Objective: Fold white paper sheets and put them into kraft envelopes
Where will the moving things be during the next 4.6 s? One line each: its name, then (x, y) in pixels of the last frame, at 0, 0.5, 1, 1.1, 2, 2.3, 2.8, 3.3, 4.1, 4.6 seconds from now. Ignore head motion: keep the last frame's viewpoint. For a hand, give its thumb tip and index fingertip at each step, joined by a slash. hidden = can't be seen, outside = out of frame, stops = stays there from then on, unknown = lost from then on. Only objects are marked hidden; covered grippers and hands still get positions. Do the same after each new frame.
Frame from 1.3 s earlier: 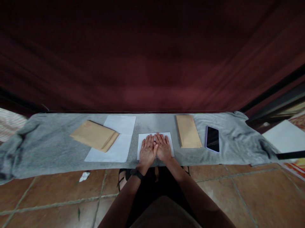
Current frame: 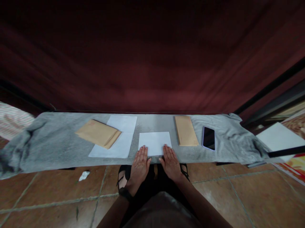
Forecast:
left hand: (149, 160)/(147, 149) (153, 145)/(153, 137) (151, 142)/(150, 134) (150, 142)/(148, 134) (148, 143)/(146, 135) (148, 144)/(145, 136) (144, 153)/(140, 144) (143, 154)/(140, 144) (139, 151)/(141, 144) (164, 145)/(166, 138)
right hand: (160, 159)/(163, 148) (158, 144)/(158, 137) (157, 141)/(159, 133) (159, 141)/(162, 133) (162, 151)/(165, 142) (168, 153)/(171, 144) (169, 149)/(172, 145) (169, 146)/(169, 148) (167, 162)/(160, 159) (168, 164)/(160, 158)

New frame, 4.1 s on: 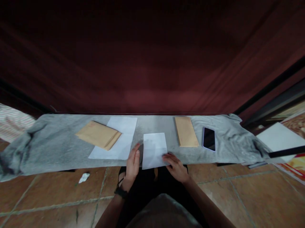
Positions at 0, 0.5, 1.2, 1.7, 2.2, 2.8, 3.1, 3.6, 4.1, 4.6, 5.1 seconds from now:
left hand: (139, 152)/(141, 145) (165, 146)/(166, 139) (139, 162)/(148, 154) (139, 164)/(150, 157) (140, 165)/(150, 156) (140, 164)/(150, 157) (144, 163)/(150, 160) (146, 156)/(146, 156) (146, 148)/(146, 151) (146, 144)/(145, 146) (146, 143)/(144, 145)
right hand: (168, 163)/(161, 160) (168, 166)/(160, 159) (168, 165)/(160, 159) (167, 159)/(160, 154) (158, 145)/(156, 138) (168, 154)/(160, 150) (169, 161)/(163, 157) (166, 154)/(166, 157) (166, 148)/(166, 149) (166, 145)/(167, 146) (165, 143)/(167, 144)

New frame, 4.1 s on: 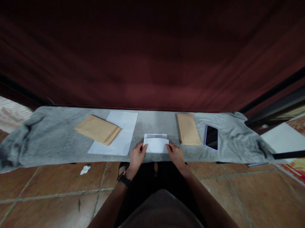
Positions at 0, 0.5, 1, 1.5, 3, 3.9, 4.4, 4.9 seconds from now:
left hand: (147, 145)/(147, 147) (146, 141)/(145, 143) (147, 140)/(145, 141) (147, 139)/(145, 140) (158, 143)/(156, 135) (155, 145)/(149, 135) (156, 145)/(149, 135) (160, 146)/(158, 137)
right hand: (167, 146)/(166, 147) (166, 142)/(167, 143) (166, 141)/(168, 141) (167, 140)/(168, 139) (158, 145)/(158, 137) (157, 150)/(156, 141) (164, 140)/(165, 132) (164, 159)/(164, 149)

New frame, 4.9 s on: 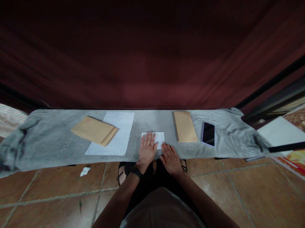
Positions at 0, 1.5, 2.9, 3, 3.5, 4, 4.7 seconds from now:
left hand: (158, 144)/(155, 135) (153, 149)/(151, 139) (147, 143)/(144, 134) (149, 143)/(146, 134) (164, 145)/(164, 136) (150, 144)/(147, 134) (152, 145)/(147, 134)
right hand: (162, 157)/(161, 147) (158, 145)/(158, 136) (157, 155)/(157, 145) (158, 157)/(158, 147) (158, 158)/(158, 149) (161, 157)/(162, 147) (160, 145)/(160, 136)

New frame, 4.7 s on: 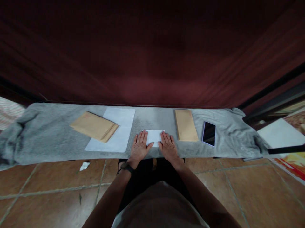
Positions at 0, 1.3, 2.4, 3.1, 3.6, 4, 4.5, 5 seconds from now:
left hand: (152, 143)/(147, 132) (149, 137)/(147, 132) (147, 141)/(145, 129) (162, 153)/(161, 141) (160, 153)/(160, 141) (156, 155)/(151, 141) (155, 145)/(155, 135) (154, 143)/(153, 134)
right hand: (160, 144)/(161, 134) (158, 147)/(156, 138) (169, 145)/(169, 139) (165, 143)/(164, 138) (158, 148)/(160, 138) (160, 148)/(163, 138) (159, 143)/(160, 135) (158, 141)/(158, 133)

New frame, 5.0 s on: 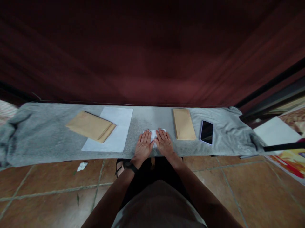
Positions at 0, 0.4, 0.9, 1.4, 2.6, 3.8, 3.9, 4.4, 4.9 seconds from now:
left hand: (152, 142)/(151, 133) (155, 145)/(150, 134) (156, 148)/(151, 135) (154, 146)/(153, 136) (151, 144)/(147, 134) (148, 153)/(146, 142) (148, 153)/(146, 142) (152, 156)/(154, 144) (148, 154)/(147, 143)
right hand: (156, 140)/(156, 132) (158, 136)/(157, 130) (159, 132)/(158, 130) (156, 140)/(155, 134) (161, 147)/(165, 137) (163, 154)/(165, 143) (163, 154)/(165, 143) (158, 157)/(158, 146) (163, 155)/(163, 144)

